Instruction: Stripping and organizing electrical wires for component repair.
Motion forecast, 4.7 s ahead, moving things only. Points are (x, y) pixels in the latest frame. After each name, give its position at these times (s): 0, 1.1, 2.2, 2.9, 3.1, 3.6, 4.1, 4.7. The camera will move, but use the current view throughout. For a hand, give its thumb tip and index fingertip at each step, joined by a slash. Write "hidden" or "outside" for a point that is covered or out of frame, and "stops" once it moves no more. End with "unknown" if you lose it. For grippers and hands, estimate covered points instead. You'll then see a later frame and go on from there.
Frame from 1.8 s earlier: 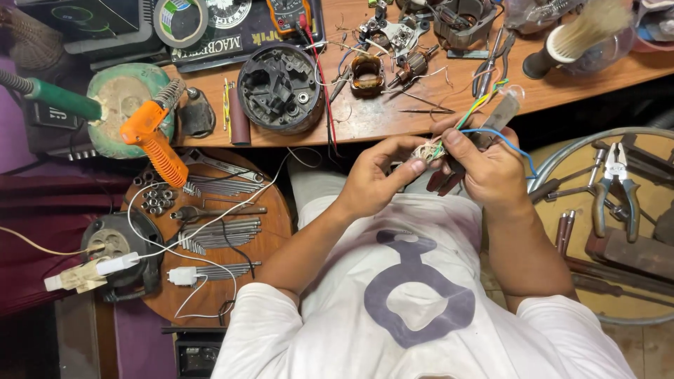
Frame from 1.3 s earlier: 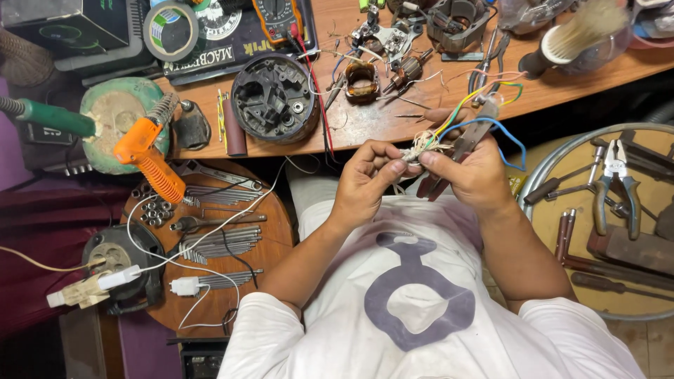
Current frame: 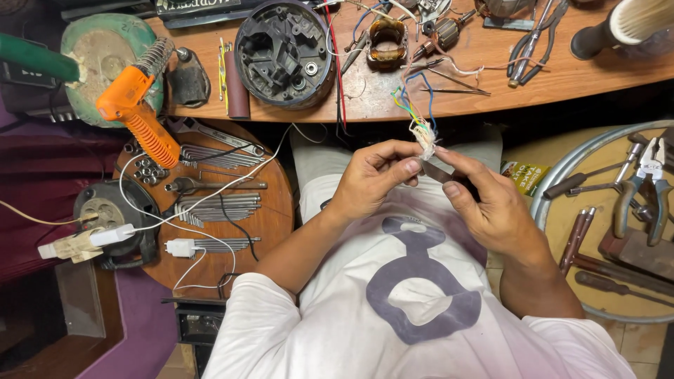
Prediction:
multicore cable with frayed white end and coloured wires: (425, 140) (418, 136) (421, 136) (417, 134) (414, 134) (447, 140) (440, 142) (439, 150)
utility knife with dark red handle: (455, 180) (448, 172) (449, 169) (478, 177) (458, 171) (484, 145) (474, 145) (474, 149)
left hand: (417, 166)/(426, 149) (422, 163)/(421, 145) (426, 167)/(423, 145) (420, 162)/(415, 138) (418, 160)/(413, 137) (438, 172)/(437, 151) (430, 170)/(430, 171) (422, 168)/(429, 163)
right hand: (449, 184)/(438, 150) (438, 169)/(430, 140) (443, 161)/(433, 142) (449, 174)/(441, 153) (446, 168)/(435, 151) (458, 136)/(453, 135) (432, 148)/(445, 139) (454, 134)/(445, 137)

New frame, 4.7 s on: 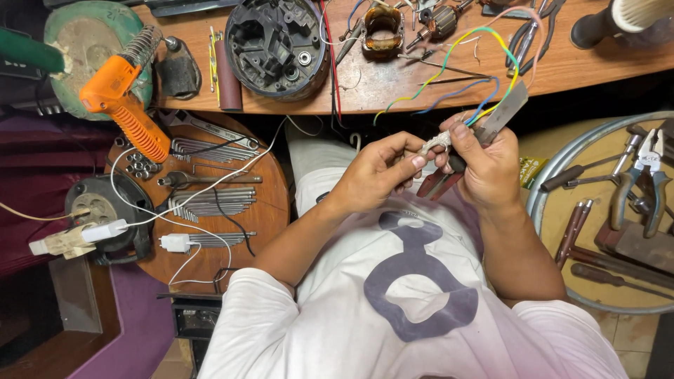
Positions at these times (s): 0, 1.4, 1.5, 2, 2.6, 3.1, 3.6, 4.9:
multicore cable with frayed white end and coloured wires: (438, 142) (435, 125) stops
utility knife with dark red handle: (474, 141) (448, 172) (447, 171) (442, 169) (445, 168) (450, 167) (443, 167) (441, 169)
left hand: (420, 160)/(428, 156) (418, 154)/(422, 133) (425, 157)/(427, 136) (429, 150)/(434, 142) (433, 157)/(436, 147) (423, 152)/(424, 141) stops
right hand: (454, 125)/(444, 129) (445, 169)/(438, 153) (445, 165)/(438, 152) (443, 165)/(443, 139) (452, 162)/(446, 143) (444, 165)/(442, 136) stops

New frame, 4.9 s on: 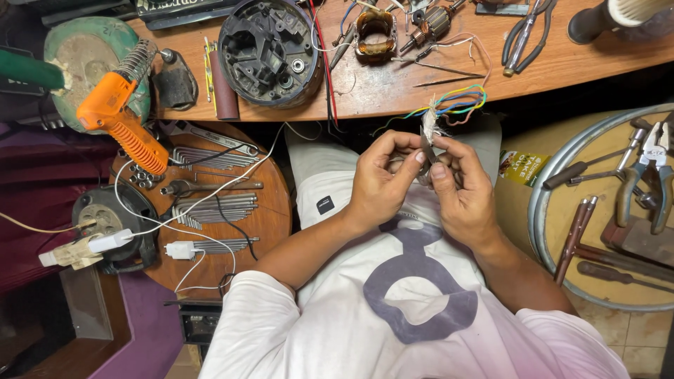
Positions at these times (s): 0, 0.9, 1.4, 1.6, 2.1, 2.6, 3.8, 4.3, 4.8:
multicore cable with frayed white end and coloured wires: (430, 125) (430, 129) (428, 132) (425, 132) (430, 135) (430, 132) (442, 140) (423, 135) (424, 137)
utility knife with dark red handle: (438, 168) (443, 177) (437, 171) (436, 168) (450, 175) (469, 148) (458, 151) (459, 158) (460, 156)
left hand: (423, 154)/(424, 144) (418, 154)/(420, 141) (424, 160)/(421, 138) (429, 159)/(423, 141) (420, 152)/(421, 137) (427, 161)/(422, 137) (429, 154)/(439, 148) (412, 140)/(411, 132) (414, 138)/(412, 128)
right hand: (441, 165)/(436, 140) (447, 163)/(435, 146) (440, 165)/(437, 144) (442, 160)/(438, 142) (457, 147)/(440, 143) (434, 143)/(437, 143) (449, 146)/(445, 152) (419, 165)/(427, 161) (423, 151)/(428, 150)

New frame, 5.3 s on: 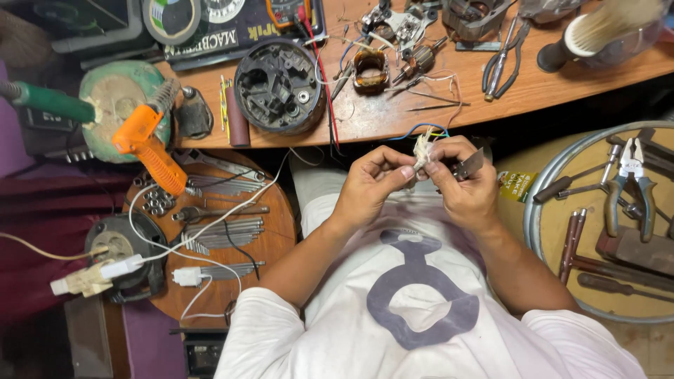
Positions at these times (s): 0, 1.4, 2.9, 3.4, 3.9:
multicore cable with frayed white end and coloured wires: (421, 154) (427, 138) (412, 141) (414, 133) (410, 145)
utility knife with dark red handle: (465, 169) (465, 154) (428, 166) (432, 172) (430, 178)
left hand: (414, 170)/(415, 159) (420, 158)/(419, 145) (421, 162)/(420, 152) (408, 152)/(405, 141) (416, 166)/(416, 155)
right hand: (429, 159)/(434, 158) (436, 144)/(437, 145) (434, 155)/(427, 137) (428, 169)/(427, 141) (433, 163)/(427, 149)

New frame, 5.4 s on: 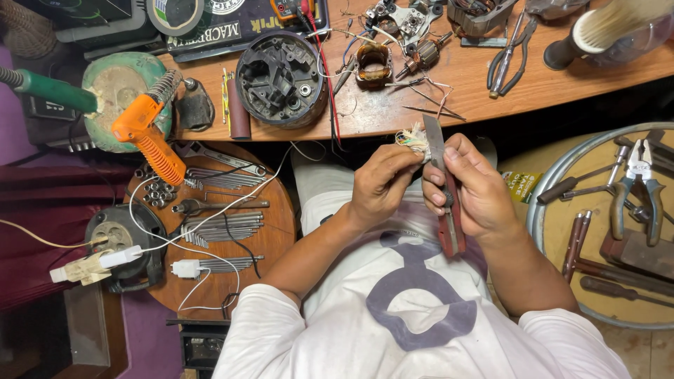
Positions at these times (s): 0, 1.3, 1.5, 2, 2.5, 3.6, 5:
multicore cable with frayed white end and coloured wires: (414, 141) (412, 143) (415, 142) (414, 138) (418, 144) (431, 148) (408, 145)
utility knife with dark red handle: (445, 186) (433, 179) (442, 179) (439, 171) (458, 151) (456, 153) (475, 152)
left hand: (416, 166)/(421, 157) (423, 165)/(421, 156) (420, 163)/(419, 156) (413, 158)/(412, 147) (426, 163)/(420, 157) (421, 157)/(423, 150) (398, 139)/(402, 136)
right hand: (448, 153)/(440, 154) (436, 161)/(431, 149) (444, 154)/(432, 146) (437, 168)/(433, 139) (433, 146)/(430, 151) (454, 155)/(445, 150) (448, 157)/(458, 135)

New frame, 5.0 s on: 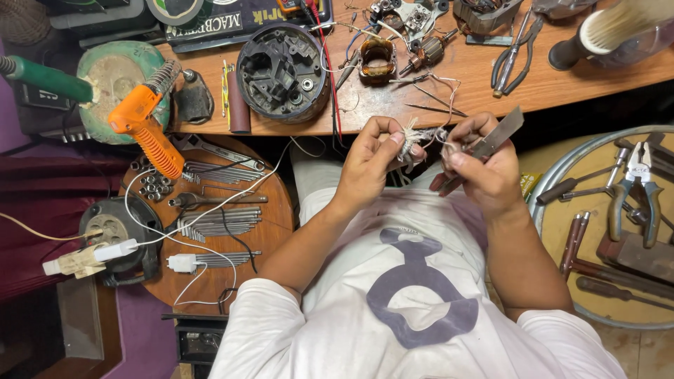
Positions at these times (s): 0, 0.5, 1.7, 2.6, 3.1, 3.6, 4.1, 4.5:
multicore cable with frayed white end and coloured wires: (411, 142) (404, 142) (418, 146) (422, 151) (421, 154) (429, 157) (433, 166) (420, 154)
utility knife with dark red handle: (478, 151) (474, 155) (453, 154) (456, 155) (452, 157) (458, 151) (462, 140) (472, 157)
left hand: (401, 136)/(405, 133) (393, 133)/(395, 133) (410, 149)/(399, 141) (416, 149)/(419, 147) (416, 151)/(418, 150) (420, 161)/(422, 148) (433, 184)/(432, 159) (414, 158)/(416, 147)
right hand: (451, 155)/(461, 134) (444, 153)/(457, 139) (424, 152)/(423, 148) (434, 153)/(434, 153) (426, 155)/(428, 160) (438, 143)/(434, 138) (444, 135)/(448, 134) (437, 159)/(445, 143)

